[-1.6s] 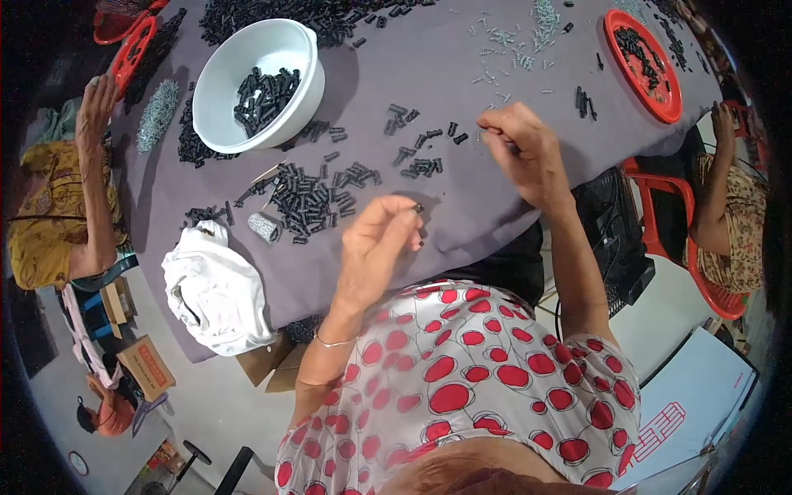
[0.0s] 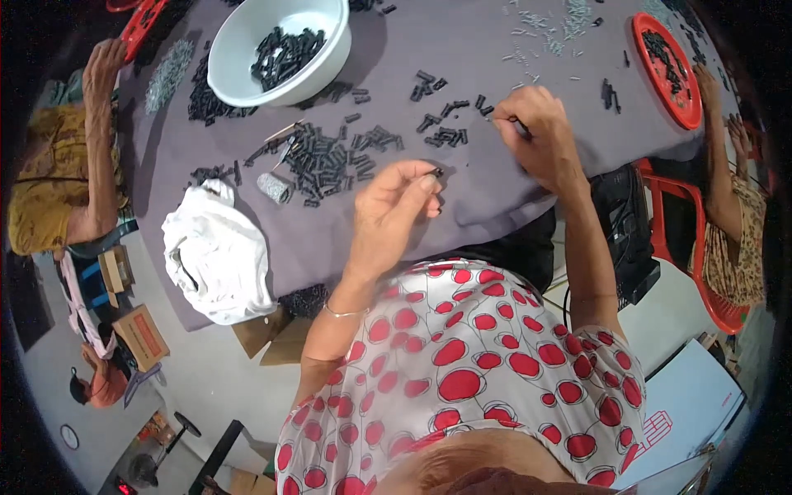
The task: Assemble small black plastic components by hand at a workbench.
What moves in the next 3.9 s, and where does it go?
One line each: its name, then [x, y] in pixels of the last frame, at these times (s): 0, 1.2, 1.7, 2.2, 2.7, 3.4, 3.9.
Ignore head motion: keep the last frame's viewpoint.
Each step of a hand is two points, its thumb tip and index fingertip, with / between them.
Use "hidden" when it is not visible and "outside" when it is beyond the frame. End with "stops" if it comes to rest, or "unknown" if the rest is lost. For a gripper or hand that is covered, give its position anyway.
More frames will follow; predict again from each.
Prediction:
right hand: [502, 125]/[499, 120] [499, 136]/[496, 122] [472, 151]/[466, 127] [481, 156]/[475, 139] [475, 161]/[473, 152] [462, 168]/[468, 161] [462, 173]/[471, 170]

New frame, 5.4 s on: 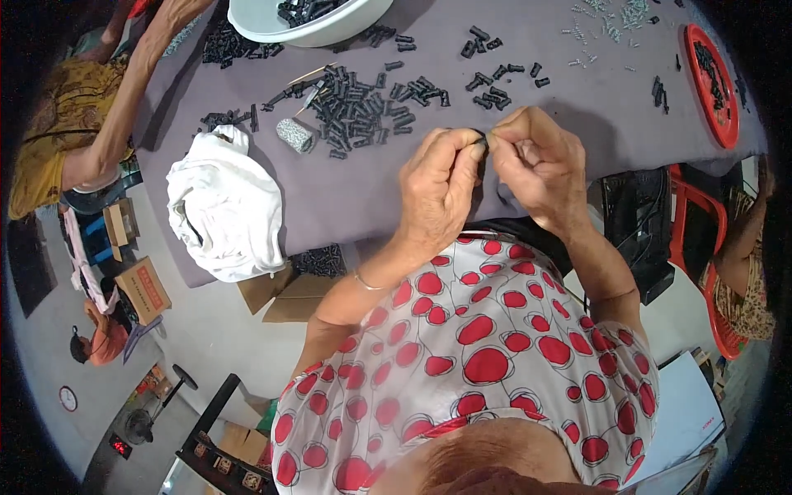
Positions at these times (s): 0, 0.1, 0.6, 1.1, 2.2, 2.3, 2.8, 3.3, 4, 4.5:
left hand: [474, 147]/[476, 143] [472, 147]/[475, 142] [465, 136]/[480, 139] [463, 146]/[487, 143] [479, 143]/[492, 142] [476, 141]/[488, 142] [480, 146]/[485, 148] [462, 138]/[471, 137] [466, 148]/[479, 151] [470, 146]/[481, 148]
right hand: [494, 141]/[504, 138] [492, 138]/[500, 134] [488, 155]/[496, 123] [490, 157]/[505, 121] [487, 158]/[499, 128] [484, 160]/[497, 129] [487, 167]/[494, 131] [490, 154]/[502, 130] [490, 158]/[501, 143] [491, 154]/[502, 145]

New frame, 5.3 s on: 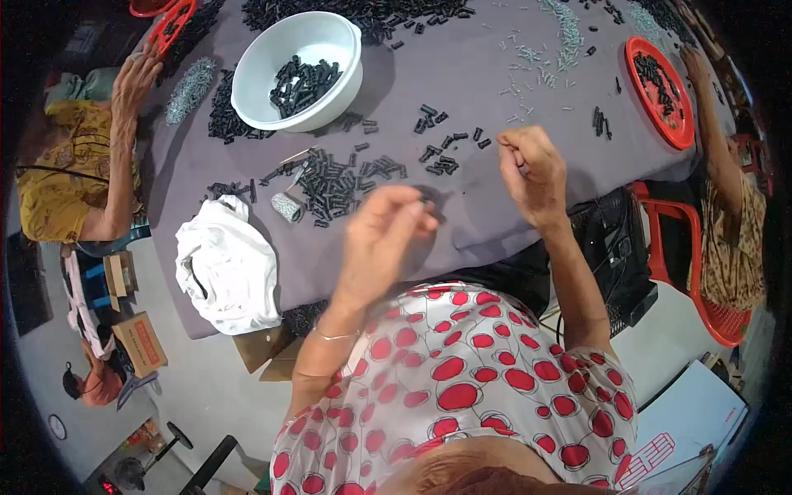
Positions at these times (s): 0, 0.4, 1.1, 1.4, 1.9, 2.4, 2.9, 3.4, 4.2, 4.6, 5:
black plastic tube piece: [423, 200] [293, 97] hidden hidden hidden hidden hidden hidden hidden hidden hidden
black plastic tube piece: [421, 125] [421, 125] [418, 127] [428, 156] [430, 173] [433, 174] [446, 214] [443, 214] [441, 205] [442, 201] [437, 210]
small metal spring: hidden hidden hidden hidden hidden hidden [512, 118] [515, 120] [445, 201] [445, 199] hidden
left hand: [411, 203]/[415, 196] [295, 103]/[284, 97] [435, 214]/[433, 201] [419, 200]/[418, 190] [426, 180]/[432, 179] [419, 181]/[427, 176] [429, 221]/[438, 214] [432, 220]/[439, 213] [434, 210]/[439, 202] [431, 206]/[438, 200] [428, 216]/[434, 206]
right hand: [502, 151]/[502, 137] [487, 150]/[485, 139] [435, 132]/[424, 119] [447, 168]/[438, 150] [447, 188]/[437, 173] [453, 179]/[446, 163] [466, 204]/[466, 196] [528, 120]/[528, 116] [459, 209]/[455, 196] [461, 209]/[453, 190] [483, 170]/[479, 156]

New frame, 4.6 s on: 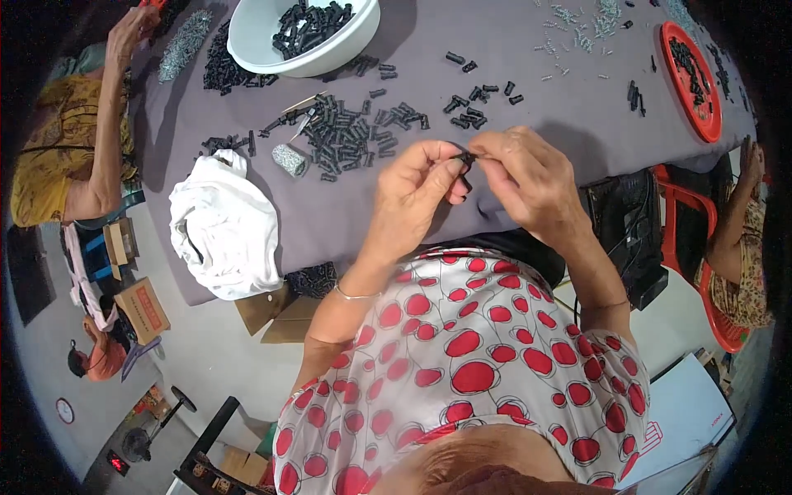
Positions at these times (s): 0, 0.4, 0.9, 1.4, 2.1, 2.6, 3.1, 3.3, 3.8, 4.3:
right hand: [486, 168]/[480, 146] [511, 128]/[509, 113] [480, 117]/[476, 111] [497, 108]/[492, 98] [480, 133]/[475, 121] [478, 149]/[480, 135] [476, 150]/[481, 138] [474, 152]/[479, 140] [468, 155]/[470, 146] [462, 167]/[468, 137]

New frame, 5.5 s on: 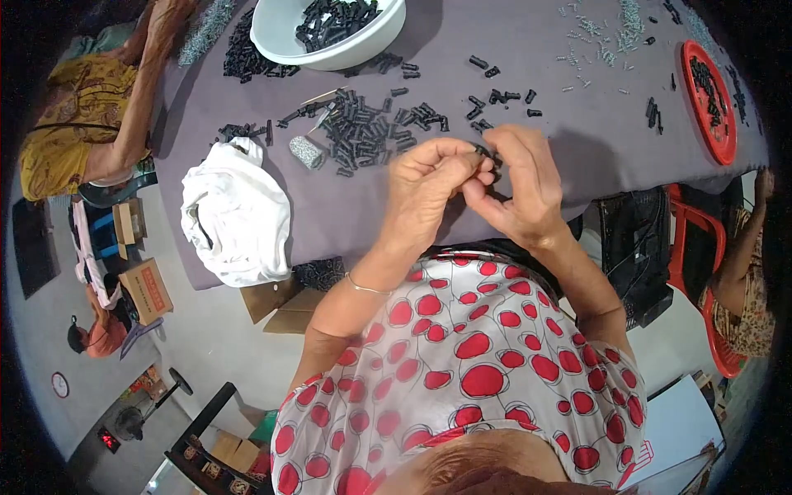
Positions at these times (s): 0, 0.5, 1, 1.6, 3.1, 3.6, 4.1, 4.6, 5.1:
black plastic tube piece: [483, 152] [482, 158] [483, 165] [484, 162] [315, 22] hidden hidden hidden hidden
black plastic tube piece: [478, 62] [478, 62] [478, 62] [478, 62] [478, 62] [478, 62] [479, 61] [484, 102] [488, 156]
left hand: [469, 155]/[477, 156] [474, 160]/[479, 161] [466, 154]/[478, 160] [455, 152]/[471, 155] [323, 28]/[309, 21] [430, 136]/[428, 123] [477, 186]/[477, 168] [460, 166]/[456, 155] [462, 155]/[475, 152]
right hand: [478, 172]/[488, 139] [480, 182]/[486, 155] [488, 171]/[493, 150] [479, 172]/[493, 150] [510, 110]/[510, 100] [515, 111]/[516, 100] [490, 75]/[492, 63] [494, 126]/[495, 108] [498, 170]/[499, 150]

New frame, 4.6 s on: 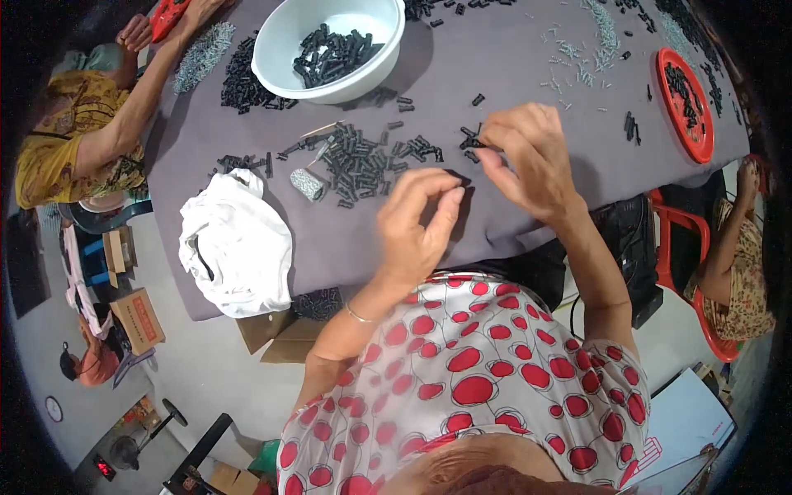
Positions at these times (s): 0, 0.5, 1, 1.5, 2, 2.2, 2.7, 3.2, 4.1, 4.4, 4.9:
black plastic tube piece: [477, 133] [483, 185] [482, 197] [490, 216] [498, 214] [492, 204] [483, 200] stops
small metal spring: hidden hidden hidden hidden [557, 112] [557, 112] [552, 113] [535, 135] [489, 192] hidden hidden
left hand: [455, 194]/[451, 184] [458, 184]/[469, 181] [462, 191]/[474, 188] [478, 205]/[484, 210] [476, 218]/[487, 214] [472, 212]/[481, 204] [465, 207]/[474, 200] [467, 203]/[474, 197] [475, 200]/[479, 192] [463, 201]/[470, 191] [467, 203]/[474, 194]
right hand: [486, 154]/[487, 138] [491, 196]/[493, 178] [488, 209]/[476, 184] [493, 218]/[485, 197] [497, 221]/[499, 204] [499, 209]/[501, 193] [561, 117]/[560, 110] [555, 115]/[555, 112] [499, 201]/[498, 189] [503, 209]/[490, 186] [497, 171]/[488, 151]

